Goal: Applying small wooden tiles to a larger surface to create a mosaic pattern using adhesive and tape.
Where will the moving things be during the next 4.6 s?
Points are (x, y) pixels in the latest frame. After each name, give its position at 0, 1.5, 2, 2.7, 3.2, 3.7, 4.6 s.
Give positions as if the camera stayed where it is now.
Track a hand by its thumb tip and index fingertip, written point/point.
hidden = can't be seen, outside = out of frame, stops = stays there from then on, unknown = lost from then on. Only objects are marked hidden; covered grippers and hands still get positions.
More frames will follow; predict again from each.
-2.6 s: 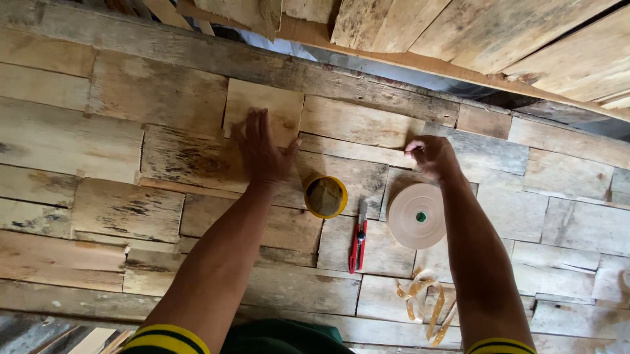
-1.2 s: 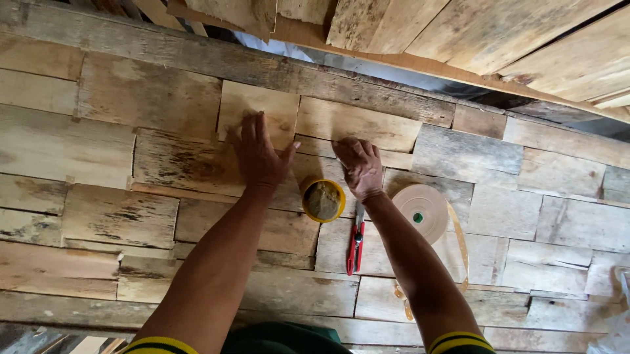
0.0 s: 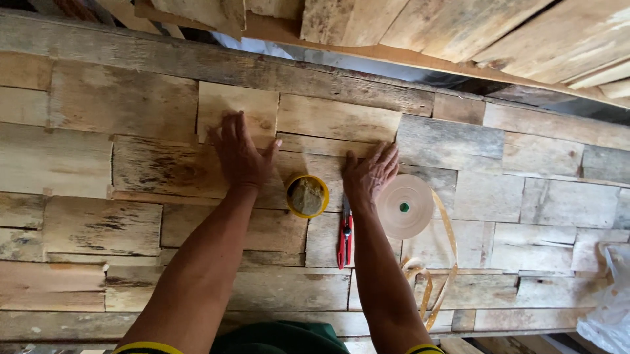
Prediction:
left hand: (281, 138)/(238, 111) (277, 141)/(238, 114) (273, 138)/(238, 115) (272, 138)/(238, 115) (273, 138)/(239, 115) (268, 135)/(239, 112) (276, 135)/(239, 113)
right hand: (350, 152)/(388, 142) (314, 143)/(304, 111) (316, 146)/(308, 111) (318, 149)/(307, 115) (312, 134)/(322, 94) (310, 148)/(298, 130) (328, 156)/(326, 134)

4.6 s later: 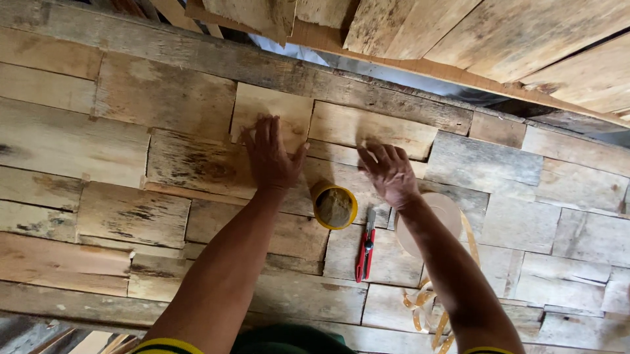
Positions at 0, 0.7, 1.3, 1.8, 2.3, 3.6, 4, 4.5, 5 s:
narrow wooden strip: (364, 158) (367, 162) (369, 160) (373, 159) (370, 158) (376, 168) stops
right hand: (358, 167)/(359, 145) (366, 165)/(361, 149) (368, 166)/(367, 159) (368, 169)/(377, 155) (373, 169)/(409, 158) (367, 140)/(404, 118) (365, 138)/(391, 112) (366, 143)/(388, 117) (333, 135)/(337, 104)

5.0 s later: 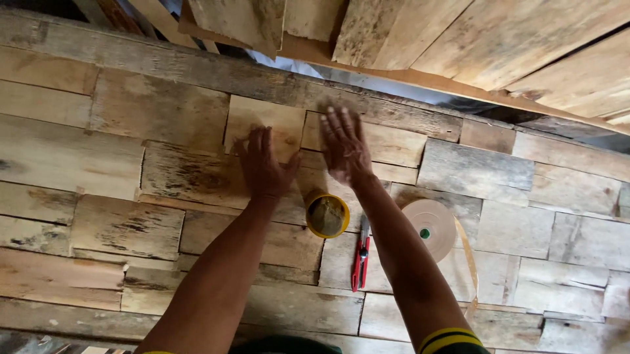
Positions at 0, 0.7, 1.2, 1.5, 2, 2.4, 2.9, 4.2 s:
left hand: (301, 152)/(267, 127) (289, 151)/(264, 125) (293, 151)/(266, 124) (296, 154)/(267, 122) (286, 150)/(268, 122) (290, 171)/(291, 174) (300, 162)/(301, 164) (296, 154)/(295, 154)
right hand: (325, 145)/(328, 114) (304, 156)/(294, 135) (300, 158)/(292, 137) (308, 154)/(292, 136) (308, 159)/(295, 140) (308, 152)/(299, 141) (305, 156)/(302, 153) (304, 144)/(305, 138)

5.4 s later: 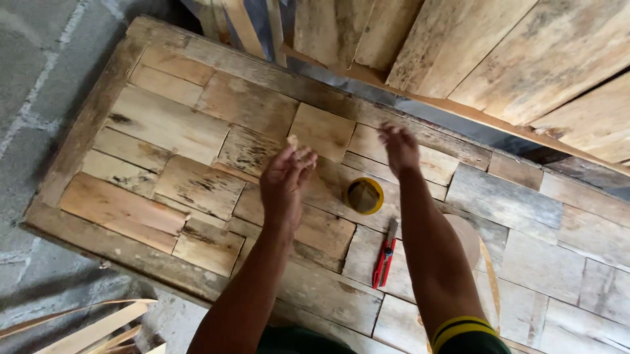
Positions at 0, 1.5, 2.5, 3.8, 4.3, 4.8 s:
strip of brown paper tape: (293, 144) (358, 262) (375, 190) (381, 196) (381, 249) (367, 237)
left hand: (302, 158)/(298, 142) (291, 259)/(297, 250) (373, 201)/(365, 180) (363, 196)/(371, 181) (364, 199)/(371, 182) (365, 189)/(369, 184)
right hand: (390, 131)/(389, 131) (404, 281)/(401, 278) (382, 189)/(382, 189) (386, 216)/(383, 212) (411, 258)/(403, 252) (393, 236)/(387, 232)

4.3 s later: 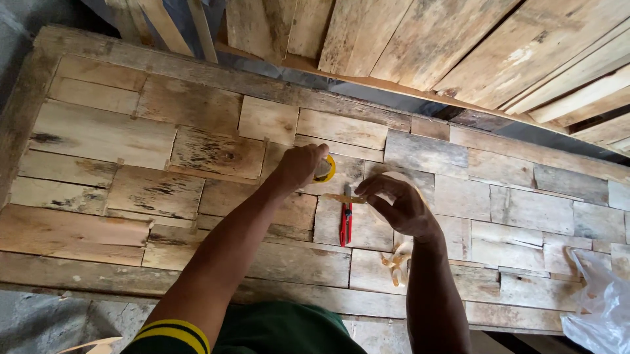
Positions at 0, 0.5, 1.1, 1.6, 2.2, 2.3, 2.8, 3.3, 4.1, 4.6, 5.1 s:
yellow cup with sponge: (323, 167) (325, 166) (320, 166) (318, 165) (320, 166) (320, 166) (319, 166) (319, 166) (317, 168) (318, 169) (305, 165)
strip of brown paper tape: (343, 198) (329, 194) (323, 159) (326, 162) (340, 159) (352, 154) (335, 174) (321, 171) (309, 173) (296, 188) (226, 240)
left hand: (318, 171)/(322, 155) (318, 162)/(320, 157) (323, 171)/(318, 154) (317, 166)/(314, 151) (314, 166)/(310, 152) (313, 169)/(311, 154) (325, 179)/(324, 172) (314, 179)/(314, 183) (310, 182)/(311, 186) (291, 198)/(294, 202) (227, 258)/(228, 252)
right hand: (368, 198)/(361, 194) (350, 187)/(345, 186) (328, 158)/(326, 158) (330, 157)/(330, 156) (361, 154)/(361, 151) (377, 150)/(377, 147) (348, 171)/(345, 167) (341, 164)/(330, 159) (318, 163)/(326, 148) (320, 171)/(331, 146) (293, 175)/(313, 141)

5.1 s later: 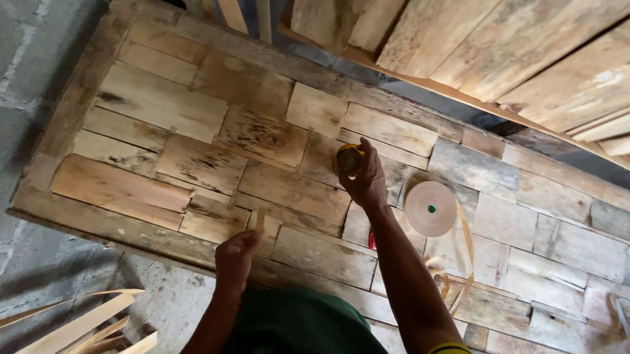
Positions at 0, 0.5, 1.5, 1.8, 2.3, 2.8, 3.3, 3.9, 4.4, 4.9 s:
yellow cup with sponge: (349, 160) (259, 128) stops
strip of brown paper tape: (260, 220) (260, 230) (330, 188) (337, 189) (341, 183) (326, 187) hidden hidden hidden hidden
left hand: (259, 237)/(259, 232) (259, 240)/(257, 233) (329, 194)/(328, 195) (333, 196)/(328, 193) (337, 192)/(337, 186) (327, 187)/(324, 192) (326, 173)/(323, 174) (329, 174)/(323, 170) (327, 171)/(323, 164) (325, 171)/(323, 168)
right hand: (335, 169)/(362, 138) (250, 140)/(265, 104) (340, 178)/(333, 182) (346, 184)/(346, 182) (345, 183)/(346, 180) (364, 161)/(368, 147) (368, 165)/(367, 153) stops

